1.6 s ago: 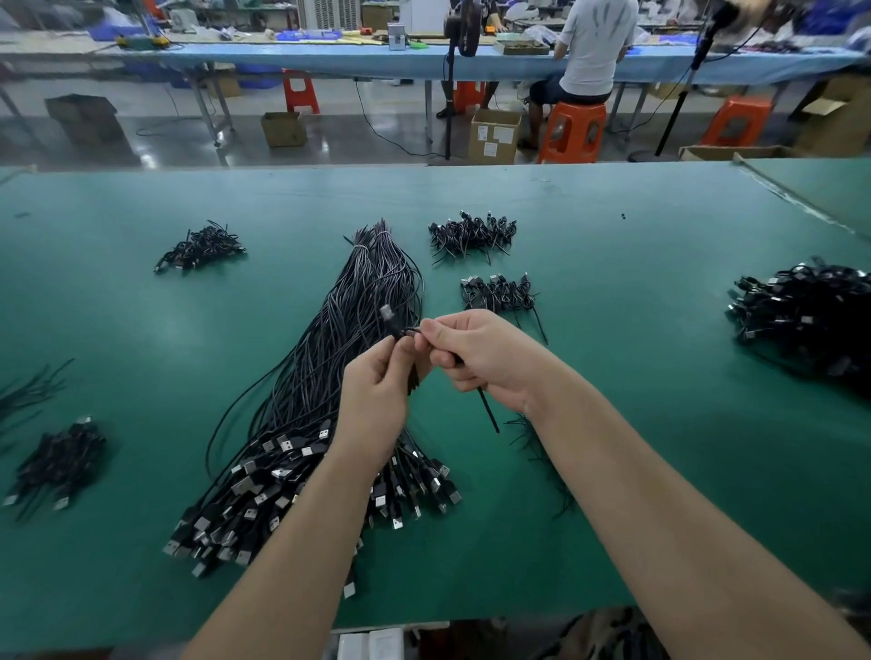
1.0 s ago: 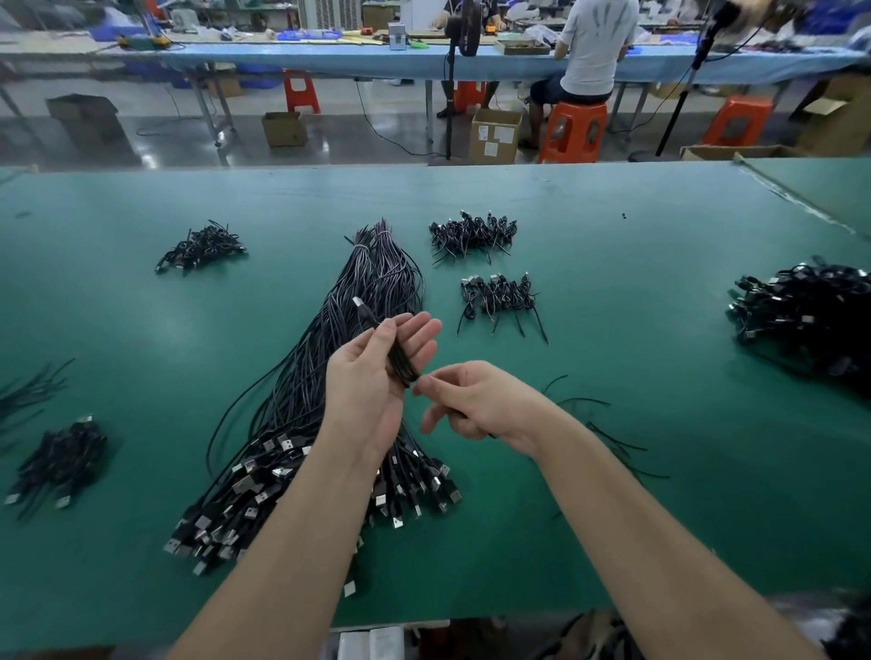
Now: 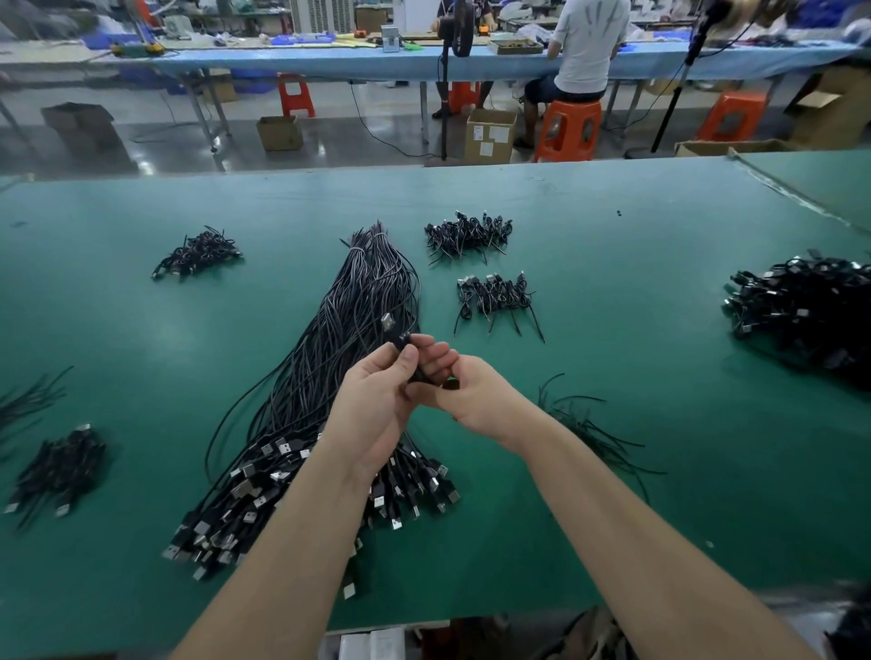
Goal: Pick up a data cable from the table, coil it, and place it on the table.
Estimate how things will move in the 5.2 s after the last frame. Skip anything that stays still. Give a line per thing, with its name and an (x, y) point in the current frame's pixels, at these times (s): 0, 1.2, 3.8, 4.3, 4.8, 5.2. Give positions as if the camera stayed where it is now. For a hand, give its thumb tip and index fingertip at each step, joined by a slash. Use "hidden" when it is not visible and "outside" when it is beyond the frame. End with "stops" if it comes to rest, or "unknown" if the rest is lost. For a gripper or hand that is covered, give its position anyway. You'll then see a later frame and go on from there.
black USB data cable: (416, 365) (414, 388) hidden hidden (467, 408) (451, 412)
black twist tie: hidden hidden hidden hidden (489, 354) (427, 394)
left hand: (412, 349)/(431, 342) (412, 381)/(428, 387) (500, 412)/(518, 411) (500, 413)/(515, 417) (479, 364)/(481, 362) (410, 410)/(413, 411)
right hand: (406, 387)/(406, 366) (412, 398)/(408, 385) unknown

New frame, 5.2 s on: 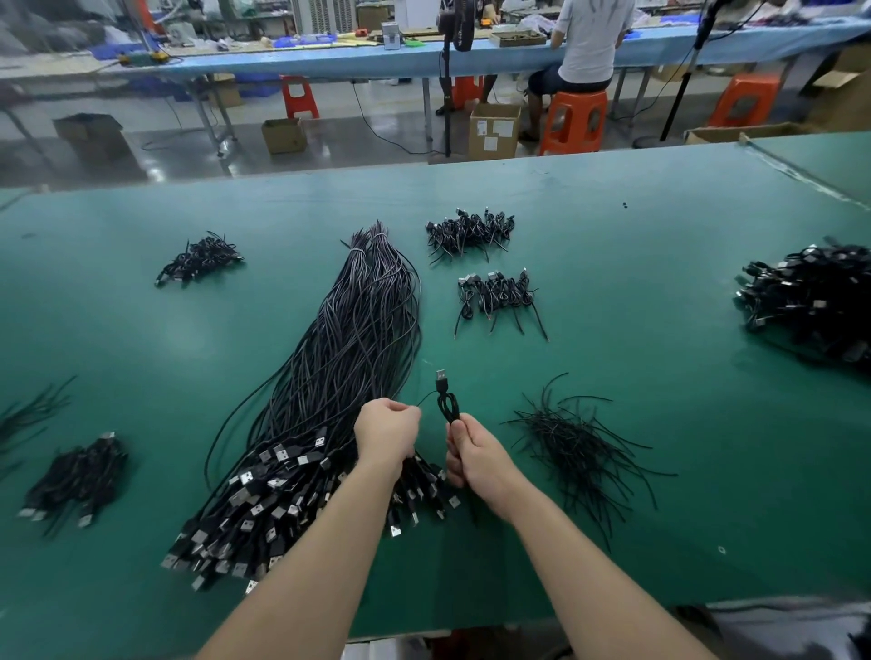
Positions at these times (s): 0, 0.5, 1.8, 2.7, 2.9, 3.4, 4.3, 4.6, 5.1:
black USB data cable: (450, 415) (446, 417) (450, 416) (447, 422) (445, 425) (442, 434) (459, 401) (459, 389) (459, 381)
black twist tie: (426, 397) (438, 423) hidden hidden hidden hidden (454, 395) (455, 385) (455, 382)
left hand: (409, 414)/(412, 415) (431, 423)/(434, 428) (435, 423)/(445, 375) (440, 425)/(452, 410) (442, 426)/(456, 410) (427, 445)/(431, 441) (449, 396)/(444, 394) (443, 384)/(445, 378) (450, 387)/(452, 379)
right hand: (453, 424)/(453, 443) (449, 427)/(449, 444) (449, 425)/(452, 444) (443, 426)/(435, 442) (443, 425)/(433, 441) (446, 437)/(430, 444) (450, 389)/(444, 404) (458, 372)/(444, 383) (461, 376)/(449, 378)

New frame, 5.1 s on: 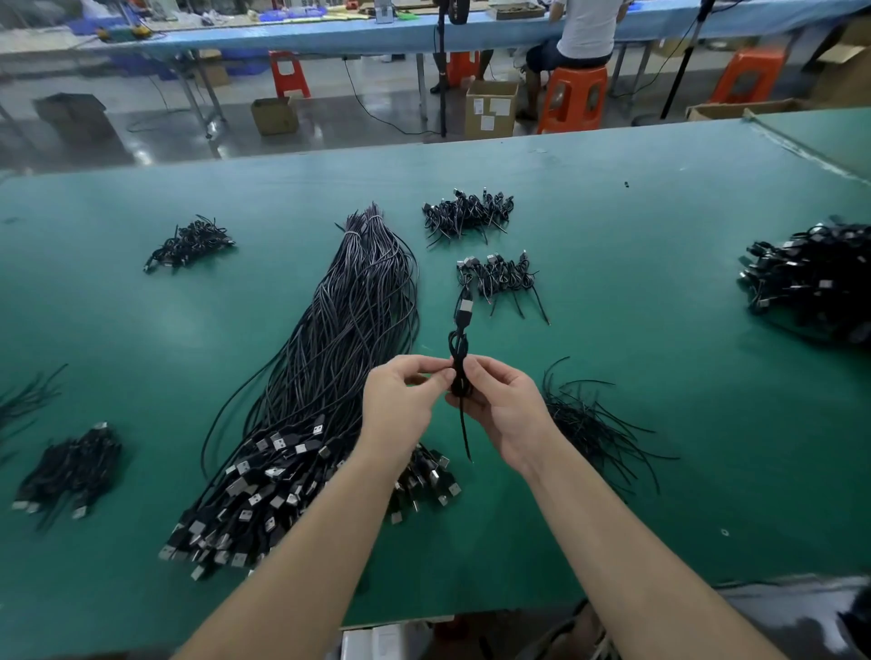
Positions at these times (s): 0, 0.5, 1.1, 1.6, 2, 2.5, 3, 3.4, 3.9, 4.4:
black USB data cable: (460, 366) (457, 377) (463, 392) (458, 399) (457, 397) (459, 400) (454, 365) (450, 382) (444, 359) (440, 369)
black twist tie: (456, 367) (453, 377) (456, 388) (455, 394) (453, 393) (453, 397) (434, 363) (443, 378) (433, 365) (437, 371)
left hand: (451, 373)/(453, 365) (448, 376)/(450, 375) (455, 387)/(449, 387) (456, 395)/(452, 392) (448, 391)/(447, 391) (450, 398)/(447, 397) (435, 372)/(437, 371) (440, 384)/(430, 388) (432, 372)/(427, 381) (437, 375)/(430, 381)
right hand: (462, 361)/(450, 363) (457, 376)/(449, 376) (452, 392)/(445, 390) (455, 401)/(449, 397) (450, 398)/(447, 398) (451, 402)/(444, 401) (442, 381)/(430, 360) (443, 364)/(439, 343) (443, 376)/(434, 360) (441, 366)/(433, 366)

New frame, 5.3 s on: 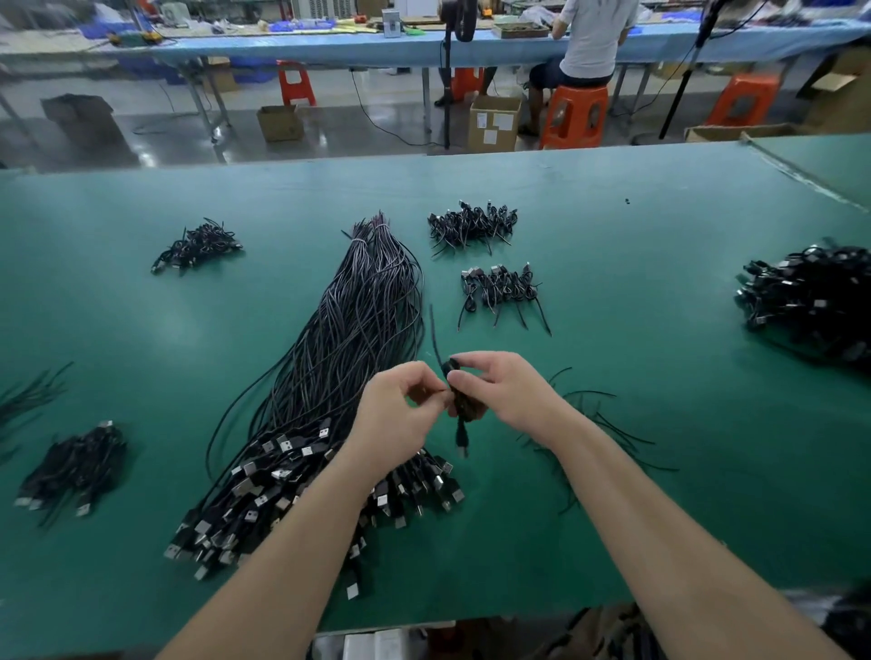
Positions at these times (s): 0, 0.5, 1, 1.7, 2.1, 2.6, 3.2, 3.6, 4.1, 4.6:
black USB data cable: (459, 392) (438, 370) (461, 390) (463, 394) (444, 371) (443, 373) (440, 364) (463, 384) (448, 378) (473, 388)
black twist tie: (452, 389) (434, 371) (452, 384) (456, 395) (439, 374) (439, 373) (436, 369) (439, 374) (442, 379) (447, 379)
left hand: (445, 393)/(442, 401) (428, 376)/(429, 381) (438, 389)/(440, 397) (441, 391)/(442, 401) (436, 376)/(433, 386) (429, 375)/(427, 384) (435, 378)/(431, 382) (432, 376)/(440, 381) (437, 383)/(432, 391) (449, 384)/(444, 396)
right hand: (448, 374)/(441, 366) (444, 389)/(436, 365) (447, 373)/(453, 378) (451, 367)/(445, 358) (453, 384)/(436, 348) (441, 364)/(433, 385) (434, 368)/(432, 358) (441, 359)/(444, 354) (445, 368)/(435, 365) (452, 366)/(458, 380)

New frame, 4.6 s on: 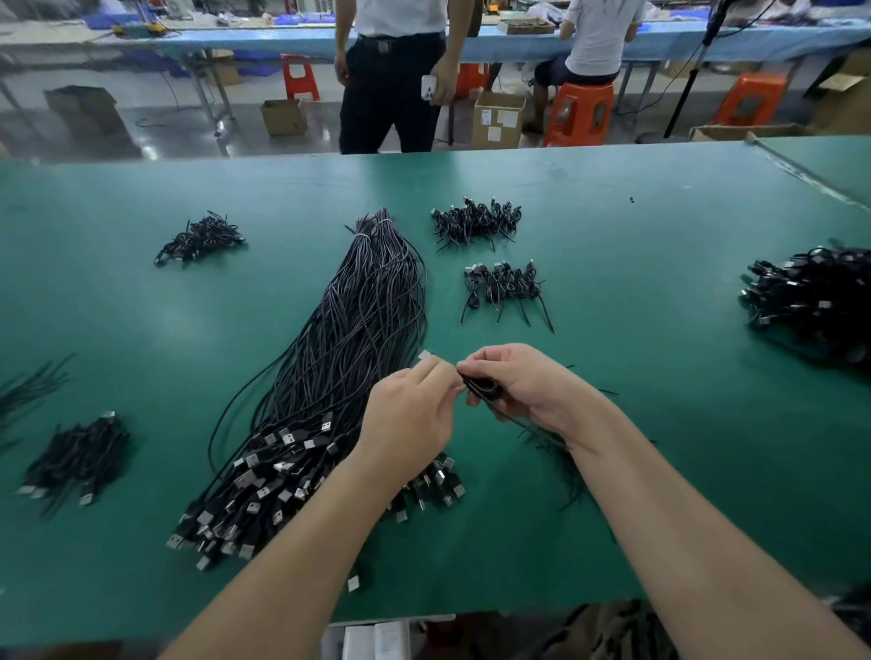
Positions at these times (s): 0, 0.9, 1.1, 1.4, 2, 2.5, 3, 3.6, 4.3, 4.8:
black USB data cable: (476, 384) (463, 373) (471, 382) (461, 373) (463, 383) (453, 381) (442, 371) (456, 359) (445, 307) (468, 289)
black twist tie: (451, 375) (460, 374) (456, 373) (451, 372) (449, 377) (448, 380) (438, 372) (452, 363) (445, 309) hidden
left hand: (452, 379)/(447, 391) (452, 374)/(447, 385) (452, 376)/(446, 388) (440, 373)/(437, 384) (427, 380)/(435, 391) (437, 380)/(432, 390) (429, 372)/(429, 384) (443, 370)/(444, 378) (445, 314)/(437, 324) (464, 293)/(450, 300)
right hand: (456, 362)/(462, 375) (464, 343)/(458, 358) (453, 364)/(464, 367) (461, 371)/(441, 366) (451, 363)/(443, 386) (445, 364)/(442, 361) (450, 383)/(438, 373) (453, 350)/(447, 370) (482, 409)/(482, 402) (482, 408)/(480, 404)

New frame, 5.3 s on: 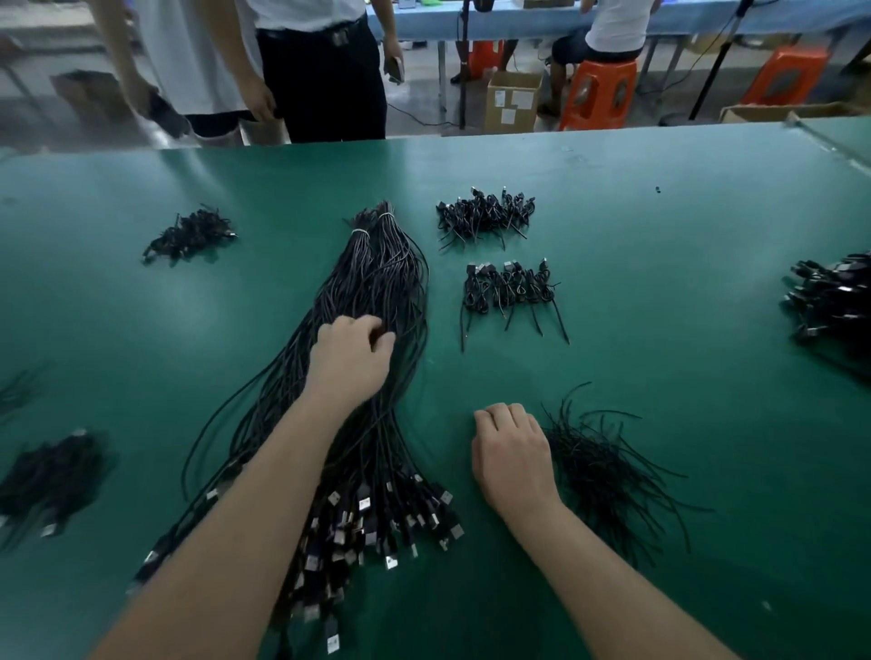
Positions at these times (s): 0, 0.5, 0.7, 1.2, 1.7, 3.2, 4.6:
black USB data cable: hidden hidden hidden (420, 407) (427, 390) (403, 374) (414, 409)
left hand: (386, 329)/(377, 322) (346, 399)/(348, 375) (337, 398)/(349, 376) (337, 390)/(350, 377) (414, 344)/(430, 359) (370, 321)/(388, 327) (417, 398)/(453, 427)
right hand: (491, 441)/(487, 427) (441, 416)/(426, 393) (364, 415)/(360, 408) (412, 407)/(417, 395) (435, 403)/(426, 424) (429, 399)/(410, 429) (437, 386)/(454, 418)

